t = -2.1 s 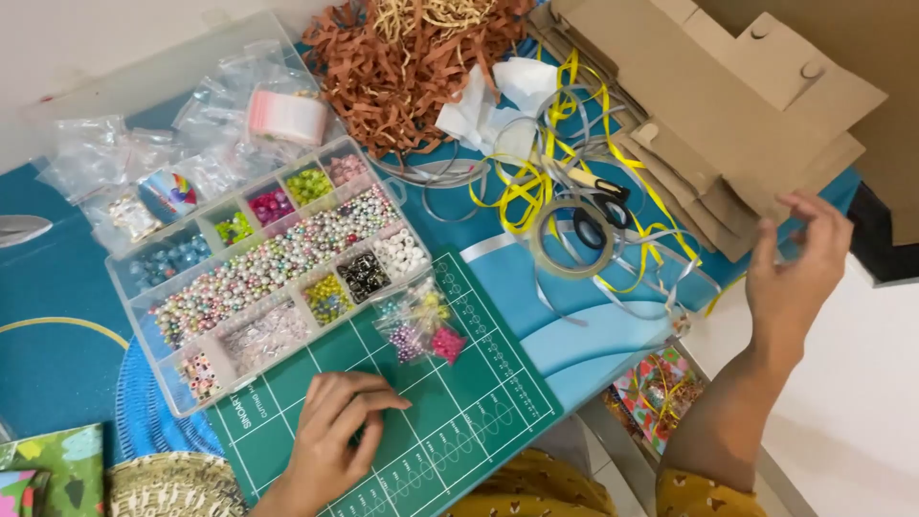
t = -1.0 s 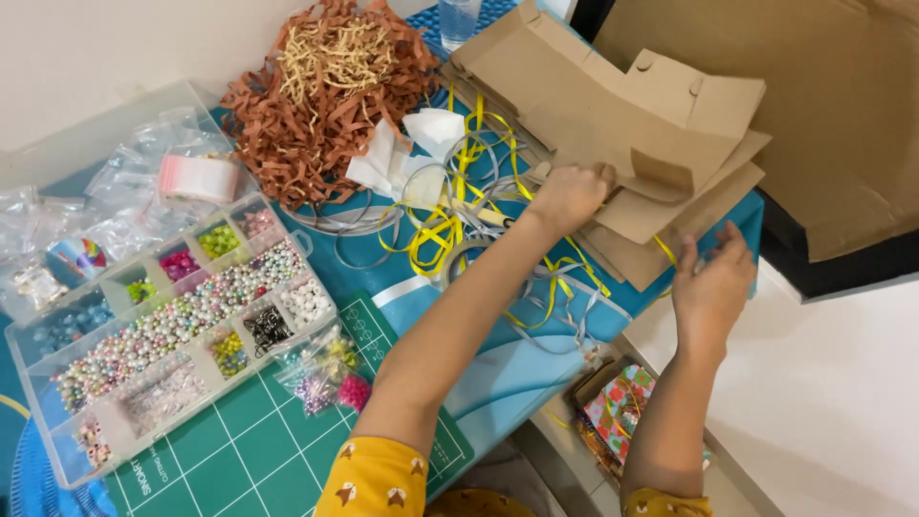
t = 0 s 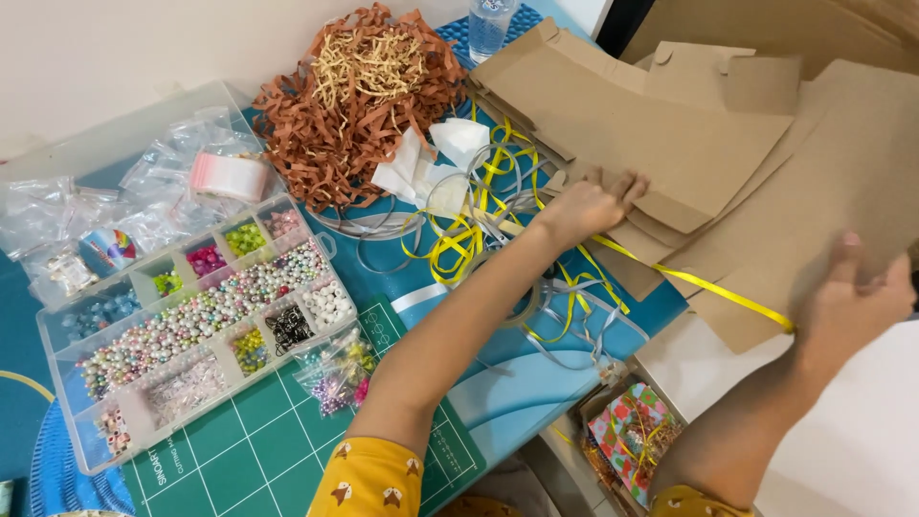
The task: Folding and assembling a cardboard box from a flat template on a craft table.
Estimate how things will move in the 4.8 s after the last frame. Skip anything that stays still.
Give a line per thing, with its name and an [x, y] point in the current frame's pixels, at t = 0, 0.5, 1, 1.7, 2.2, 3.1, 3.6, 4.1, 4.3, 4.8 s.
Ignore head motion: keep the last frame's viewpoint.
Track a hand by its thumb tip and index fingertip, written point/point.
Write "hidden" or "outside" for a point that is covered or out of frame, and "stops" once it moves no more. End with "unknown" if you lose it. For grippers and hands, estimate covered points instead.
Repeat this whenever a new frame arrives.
brown cardboard box template: [811, 208] [742, 206] [620, 203] [228, 438] [247, 463] outside outside [214, 489] outside [238, 504]
stack of flat cardboard templates: [632, 129] [617, 147] [576, 168] [453, 229] stops
left hand: [602, 194]/[647, 177] [607, 233]/[624, 205] [385, 133]/[388, 104] outside outside outside outside outside outside outside

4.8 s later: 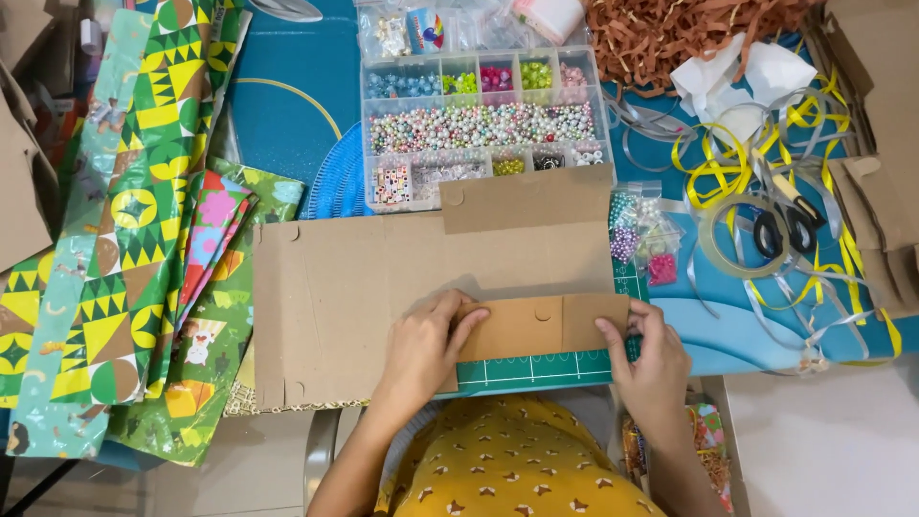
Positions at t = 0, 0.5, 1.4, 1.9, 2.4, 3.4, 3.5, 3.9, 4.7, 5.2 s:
brown cardboard box template: [442, 294] [435, 300] [434, 299] [432, 295] [431, 304] [424, 305] [426, 307] [427, 310] [465, 308] [456, 303]
left hand: [481, 314]/[469, 318] [517, 350]/[512, 291] [538, 342]/[508, 273] [552, 360]/[512, 269] [546, 362]/[526, 299] [543, 354]/[541, 286] [542, 357]/[542, 289] [546, 360]/[544, 290] [582, 368]/[570, 290] [584, 369]/[581, 295]
right hand: [601, 329]/[628, 309] [585, 326]/[608, 293] [526, 365]/[527, 298] [536, 228]/[551, 166] [546, 338]/[532, 270] [613, 297]/[631, 284] [589, 290]/[629, 272] [572, 293]/[610, 284] [625, 308]/[635, 262] [627, 297]/[601, 231]

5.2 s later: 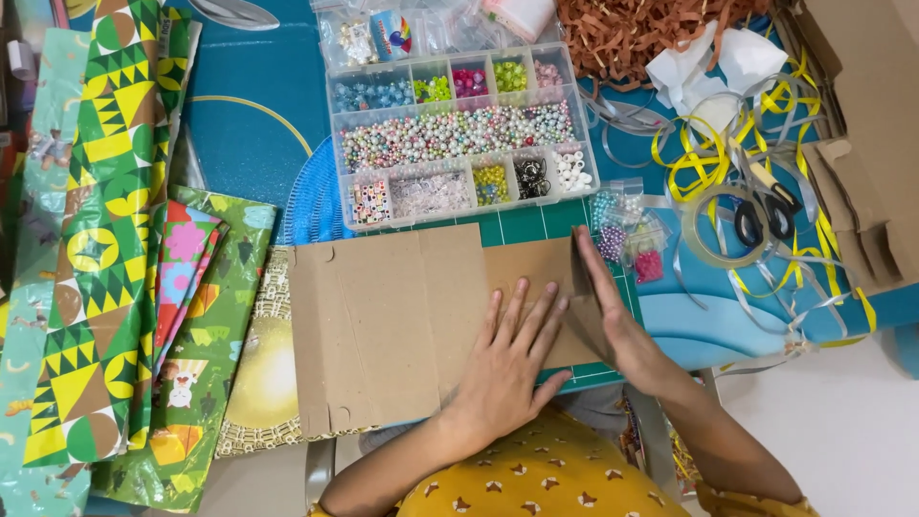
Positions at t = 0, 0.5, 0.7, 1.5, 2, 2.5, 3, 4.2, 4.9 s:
brown cardboard box template: [445, 320] [453, 320] [456, 319] [448, 323] [448, 322] [460, 322] [460, 314] stops
left hand: [578, 375]/[570, 301] [615, 410]/[594, 308] [626, 424]/[601, 302] [511, 367]/[475, 290] [501, 431]/[488, 317] [495, 380]/[476, 357] [491, 377]/[472, 342] [412, 385]/[389, 265] [402, 387]/[410, 242]
right hand: [618, 310]/[586, 238] [610, 326]/[629, 280] [667, 303]/[618, 254] [511, 325]/[523, 243] [507, 327]/[492, 261] [518, 292]/[514, 266] [491, 295]/[482, 231] [495, 393]/[460, 273] [491, 390]/[457, 282]

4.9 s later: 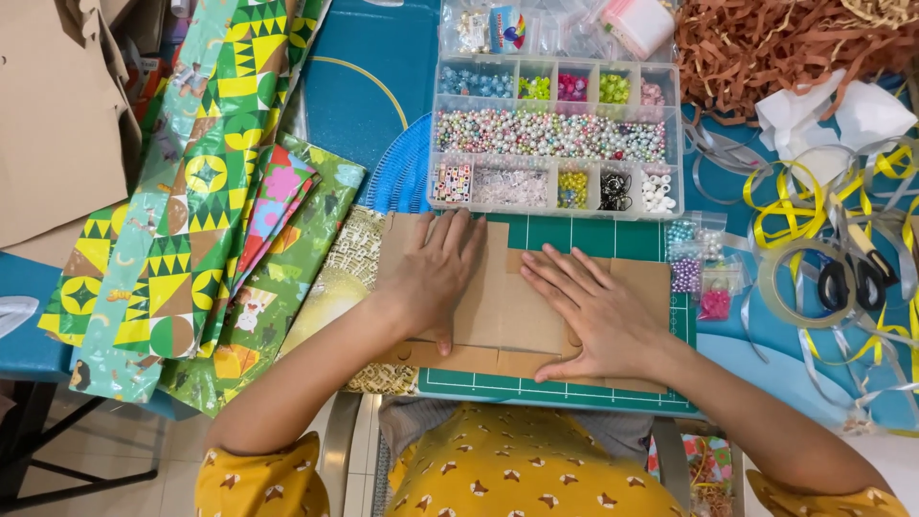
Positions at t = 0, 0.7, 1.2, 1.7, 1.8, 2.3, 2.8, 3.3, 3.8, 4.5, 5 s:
left hand: [443, 361]/[482, 225] [452, 358]/[458, 223] [488, 379]/[479, 256] [428, 335]/[368, 255] [418, 338]/[363, 279] [382, 347]/[386, 291] [415, 366]/[378, 269] [446, 343]/[408, 262] [458, 319]/[423, 268] [404, 359]/[409, 257] [387, 356]/[349, 302]
right hand: [531, 384]/[521, 272] [534, 386]/[518, 278] [515, 390]/[500, 268] [493, 383]/[469, 287] stops

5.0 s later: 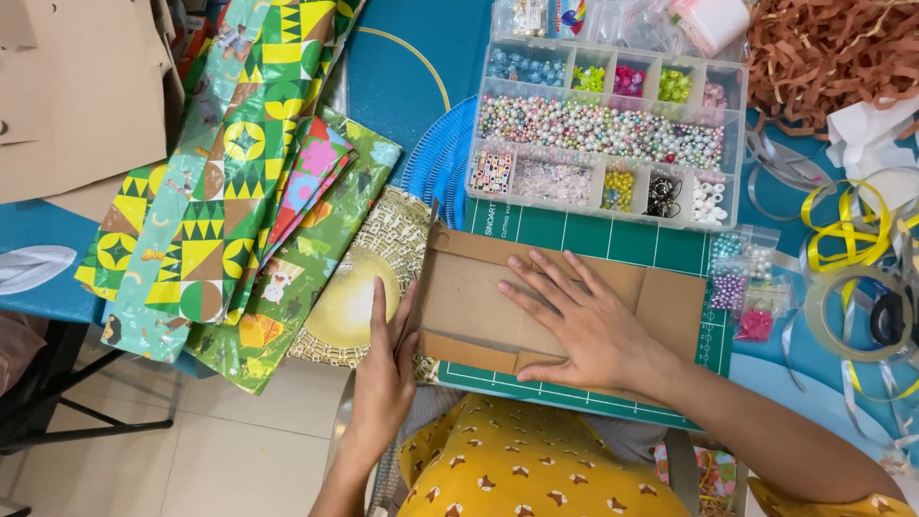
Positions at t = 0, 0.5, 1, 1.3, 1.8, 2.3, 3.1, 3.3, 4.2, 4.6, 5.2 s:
brown cardboard box template: [557, 312] [565, 317] [569, 317] [569, 316] [566, 320] [562, 320] [569, 327] [560, 324] [560, 315] [565, 315] [571, 323]
left hand: [413, 342]/[381, 285] [480, 348]/[433, 262] [426, 295]/[444, 247] [474, 289]/[443, 242] [500, 305]/[482, 239] [566, 361]/[547, 258] [448, 342]/[419, 279] [482, 397]/[473, 254] [465, 296]/[391, 211] [468, 291]/[447, 208] [499, 346]/[488, 321]
right hand: [516, 379]/[498, 282] [516, 384]/[499, 287] [516, 383]/[501, 288] [516, 382]/[501, 287] [518, 378]/[500, 288] [631, 265]/[601, 251] [687, 368]/[711, 311] [600, 417]/[651, 293] [524, 381]/[520, 268] [525, 378]/[520, 269] [560, 318]/[548, 258]

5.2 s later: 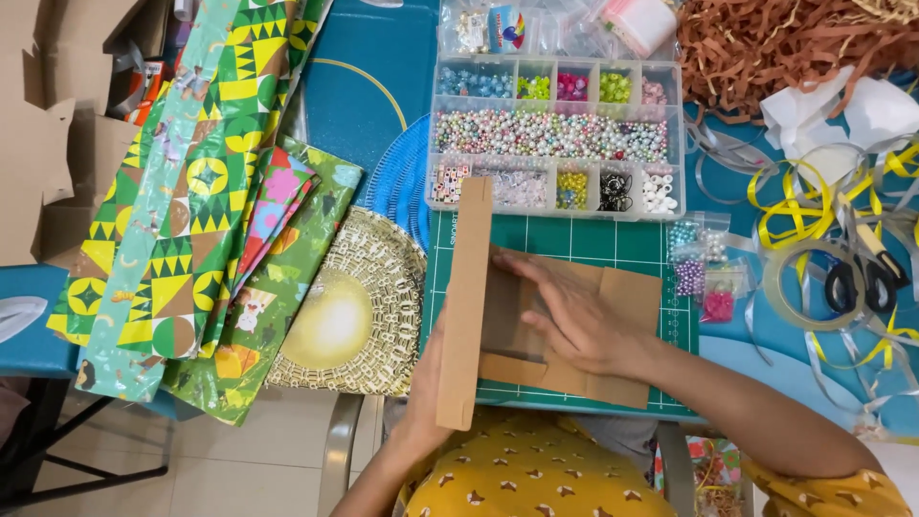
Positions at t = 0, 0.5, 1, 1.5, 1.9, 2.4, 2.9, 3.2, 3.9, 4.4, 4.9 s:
brown cardboard box template: [538, 323] [567, 336] [571, 334] [526, 328] [562, 335] [547, 322] [554, 325] [543, 326] stops
left hand: [474, 354]/[461, 330] [505, 386]/[513, 312] [519, 376]/[510, 296] [448, 377]/[465, 370] [489, 371]/[496, 303] [487, 360]/[507, 304] [566, 380]/[543, 260] [534, 297]/[512, 259] [543, 327]/[518, 260] [504, 326]/[490, 266] [497, 329]/[492, 267]
right hand: [524, 319]/[507, 262] [587, 243]/[547, 233] [595, 235]/[527, 242] [535, 304]/[521, 245] [549, 300]/[538, 257] [608, 249]/[593, 227] [591, 262]/[595, 209] [573, 332]/[613, 248] [544, 355]/[551, 301] [499, 316]/[486, 259] [566, 376]/[552, 319]

